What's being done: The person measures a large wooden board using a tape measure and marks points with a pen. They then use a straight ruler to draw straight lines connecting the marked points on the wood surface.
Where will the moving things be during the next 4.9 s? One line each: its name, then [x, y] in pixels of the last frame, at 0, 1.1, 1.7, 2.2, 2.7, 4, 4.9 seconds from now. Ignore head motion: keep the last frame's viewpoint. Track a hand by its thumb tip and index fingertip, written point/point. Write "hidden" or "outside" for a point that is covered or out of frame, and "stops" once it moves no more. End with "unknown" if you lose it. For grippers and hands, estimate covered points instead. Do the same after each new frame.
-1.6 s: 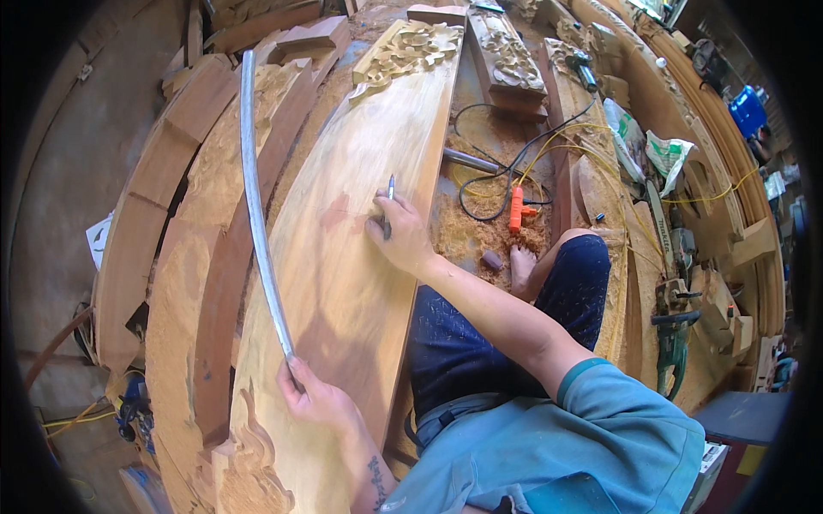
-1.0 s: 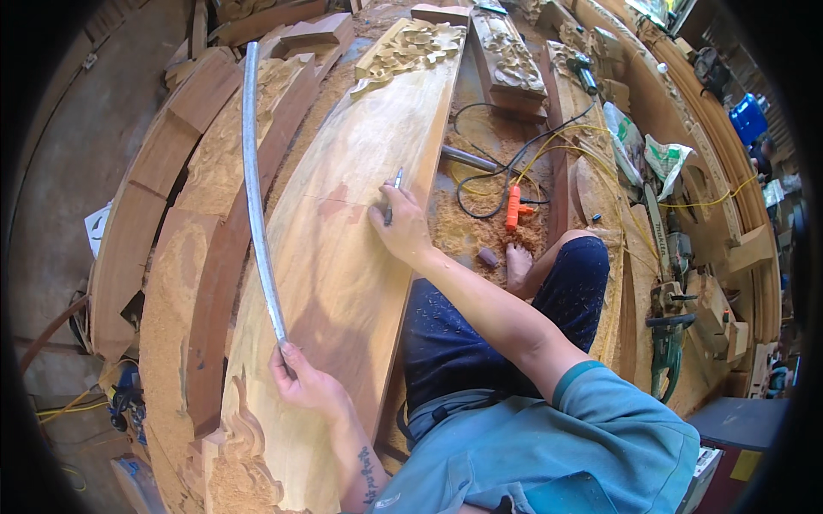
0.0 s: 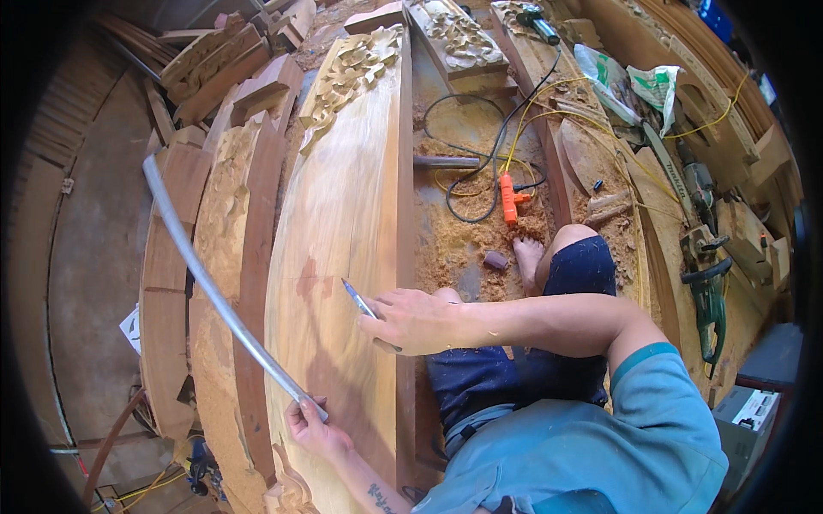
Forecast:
flexible metal measuring tape strip: [212, 294] [439, 234] [420, 112] [432, 9] [314, 30] [311, 102] [314, 97]
blue and black marker pen: [363, 306] [392, 220] [430, 103] [462, 12] [351, 31] [403, 93] [398, 94]
left hand: [301, 399]/[302, 399] [345, 360]/[307, 338] [373, 388]/[325, 351] [365, 363]/[315, 335] [397, 80]/[398, 82] [366, 96]/[359, 92] [370, 98]/[368, 97]
right hand: [383, 342]/[377, 325] [410, 254]/[404, 243] [431, 117]/[422, 106] [447, 18]/[443, 9] [332, 35]/[330, 32] [397, 99]/[396, 100] [393, 90]/[389, 93]

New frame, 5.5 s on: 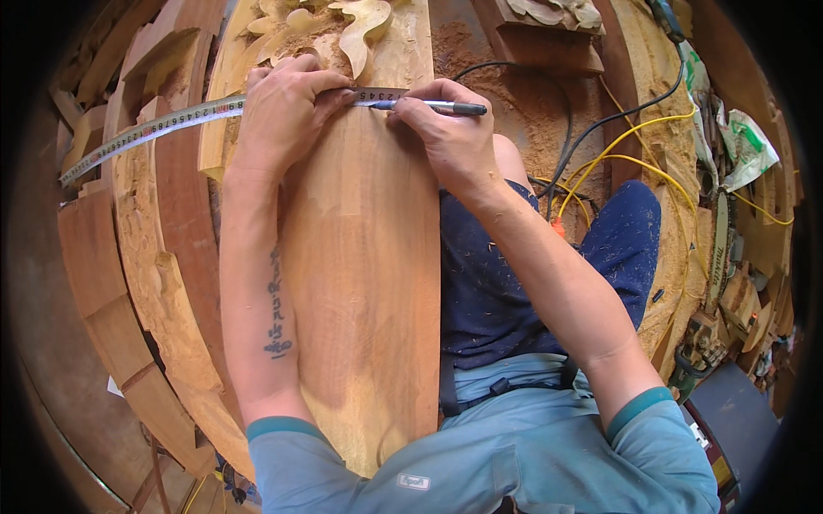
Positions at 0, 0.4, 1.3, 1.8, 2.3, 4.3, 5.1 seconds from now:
flexible metal measuring tape strip: [225, 108] [223, 109] [364, 313] [408, 264] [403, 305] [386, 308] [391, 327]
blue and black marker pen: [431, 107] [428, 107] [426, 95] [420, 81] [426, 85] [421, 108] [425, 90]
left hand: [350, 95]/[345, 85] [352, 94]/[347, 86] [384, 191]/[367, 170] [457, 343]/[431, 339] [423, 392]/[406, 378] [397, 452]/[388, 453] [404, 447]/[394, 451]
right hand: [399, 102]/[399, 106] [401, 101]/[398, 108] [390, 118]/[399, 82] [387, 105]/[387, 82] [392, 107]/[395, 83] [389, 128]/[393, 91] [385, 117]/[392, 77]

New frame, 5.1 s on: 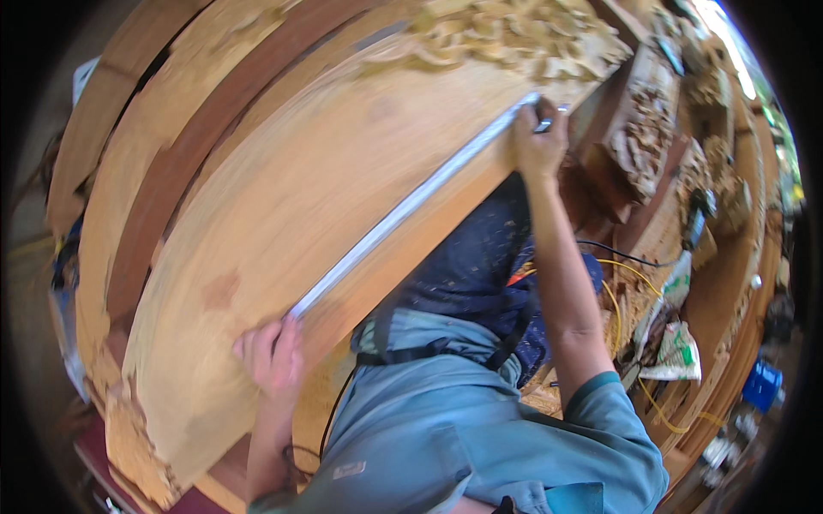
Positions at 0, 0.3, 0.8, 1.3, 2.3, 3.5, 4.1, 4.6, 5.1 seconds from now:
blue and black marker pen: [550, 121] [552, 116] [549, 114] [539, 114] [558, 122] [484, 161] [533, 126] [558, 103] [547, 111]
left hand: [295, 327]/[290, 319] [299, 326]/[296, 315] [305, 322]/[295, 313] [438, 267]/[422, 212] [431, 271]/[425, 218] stops
right hand: [521, 108]/[541, 99] [513, 116]/[541, 99] [508, 115]/[546, 95] [496, 118]/[530, 94] [540, 108]/[547, 90] [462, 160]/[457, 157] [517, 119]/[510, 121] [545, 95]/[540, 97] [533, 99]/[535, 97]

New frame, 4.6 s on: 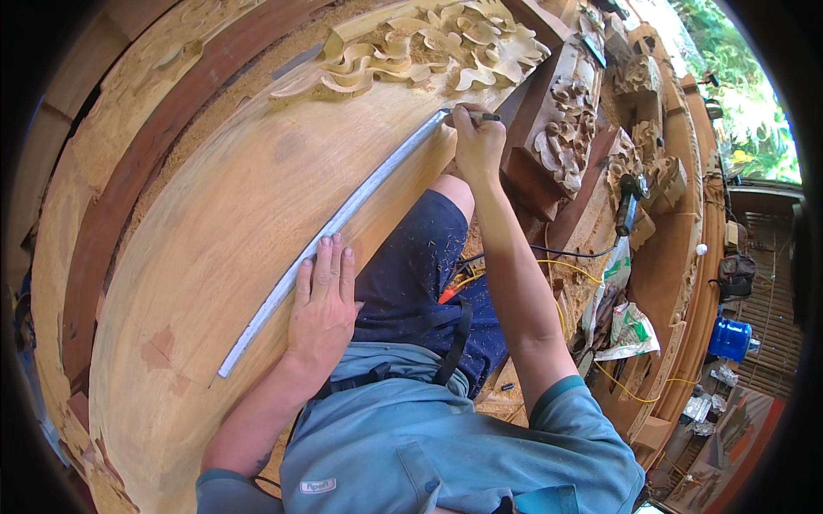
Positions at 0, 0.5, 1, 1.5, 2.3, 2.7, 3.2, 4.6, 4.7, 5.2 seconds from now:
flexible metal measuring tape strip: [329, 229] [326, 230] [328, 230] [329, 226] [330, 226] [352, 235] [358, 227] [347, 245] [345, 254] [336, 271]
blue and black marker pen: [473, 114] [462, 125] [415, 180] [450, 136] [483, 145] [477, 125] [469, 121] [451, 152] [452, 161] [537, 211]
left hand: [358, 307]/[347, 252] [358, 304]/[348, 252] [355, 305]/[348, 252] [360, 305]/[349, 250] [328, 292]/[313, 251] [328, 309]/[334, 281] [327, 304]/[334, 279] [312, 325]/[304, 293] [299, 336]/[290, 306] [290, 356]/[282, 327]
right hand: [459, 108]/[454, 111] [446, 115]/[449, 111] [395, 170]/[396, 165] [430, 131]/[424, 137] [476, 134]/[477, 124] [463, 112]/[462, 110] [456, 110]/[453, 110] [439, 147]/[445, 133] [436, 158]/[443, 144] [521, 197]/[526, 186]

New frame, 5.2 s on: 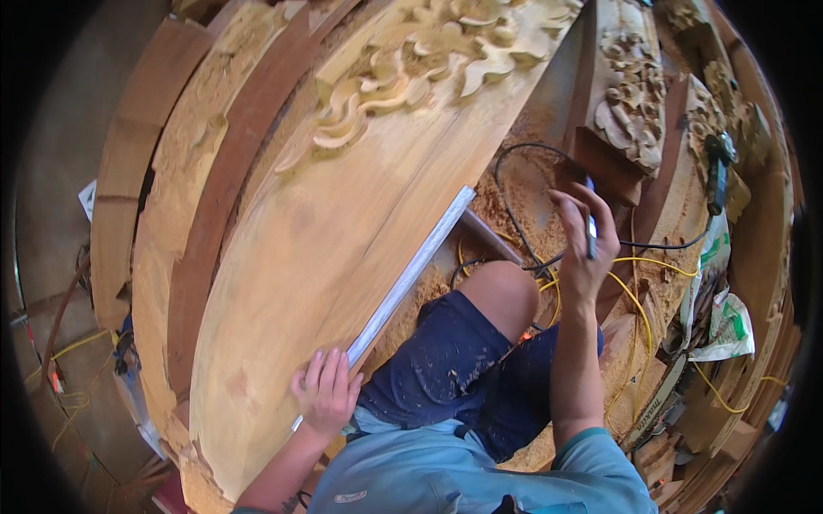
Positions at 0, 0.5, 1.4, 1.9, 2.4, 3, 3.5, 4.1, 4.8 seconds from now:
flexible metal measuring tape strip: [392, 299] [391, 303] [386, 311] [383, 304] [179, 426] [190, 482] [203, 493] [204, 483] [208, 484]
blue and black marker pen: [590, 218] [550, 374] outside outside [370, 512] [291, 499] [268, 503] [272, 503] [277, 505]
left hand: [354, 378]/[341, 357] [356, 375]/[343, 354] [374, 326]/[374, 313] [365, 308]/[371, 299] [193, 434]/[184, 419] [208, 485]/[201, 475] [211, 492]/[211, 486] [223, 487]/[215, 478] [252, 502]/[221, 488]
right hand: [568, 204]/[576, 187] [525, 371]/[535, 340] outside outside [353, 503]/[353, 504] [292, 500]/[278, 499] [271, 503]/[259, 505] [277, 505]/[263, 505] [283, 509]/[267, 508]

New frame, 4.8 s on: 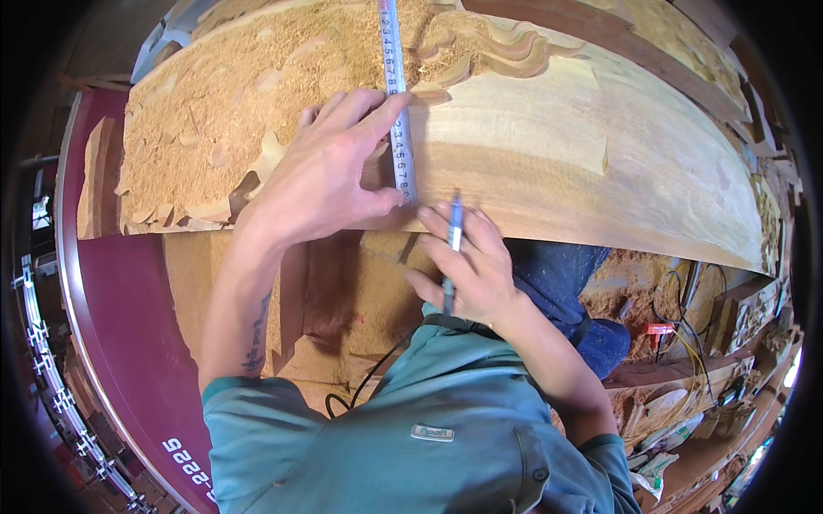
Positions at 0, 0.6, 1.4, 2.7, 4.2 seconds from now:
flexible metal measuring tape strip: [392, 58] [391, 56] [394, 65] [391, 61] [612, 174]
blue and black marker pen: [453, 253] [487, 232] [483, 207] [465, 205] [687, 260]
left hand: [387, 191]/[400, 96] [392, 185]/[404, 100] [391, 181]/[403, 104] [383, 186]/[400, 96] [444, 179]/[485, 160]
right hand: [420, 269]/[424, 238] [463, 226]/[461, 196] [449, 197]/[454, 181] [436, 193]/[442, 178] [683, 239]/[696, 240]

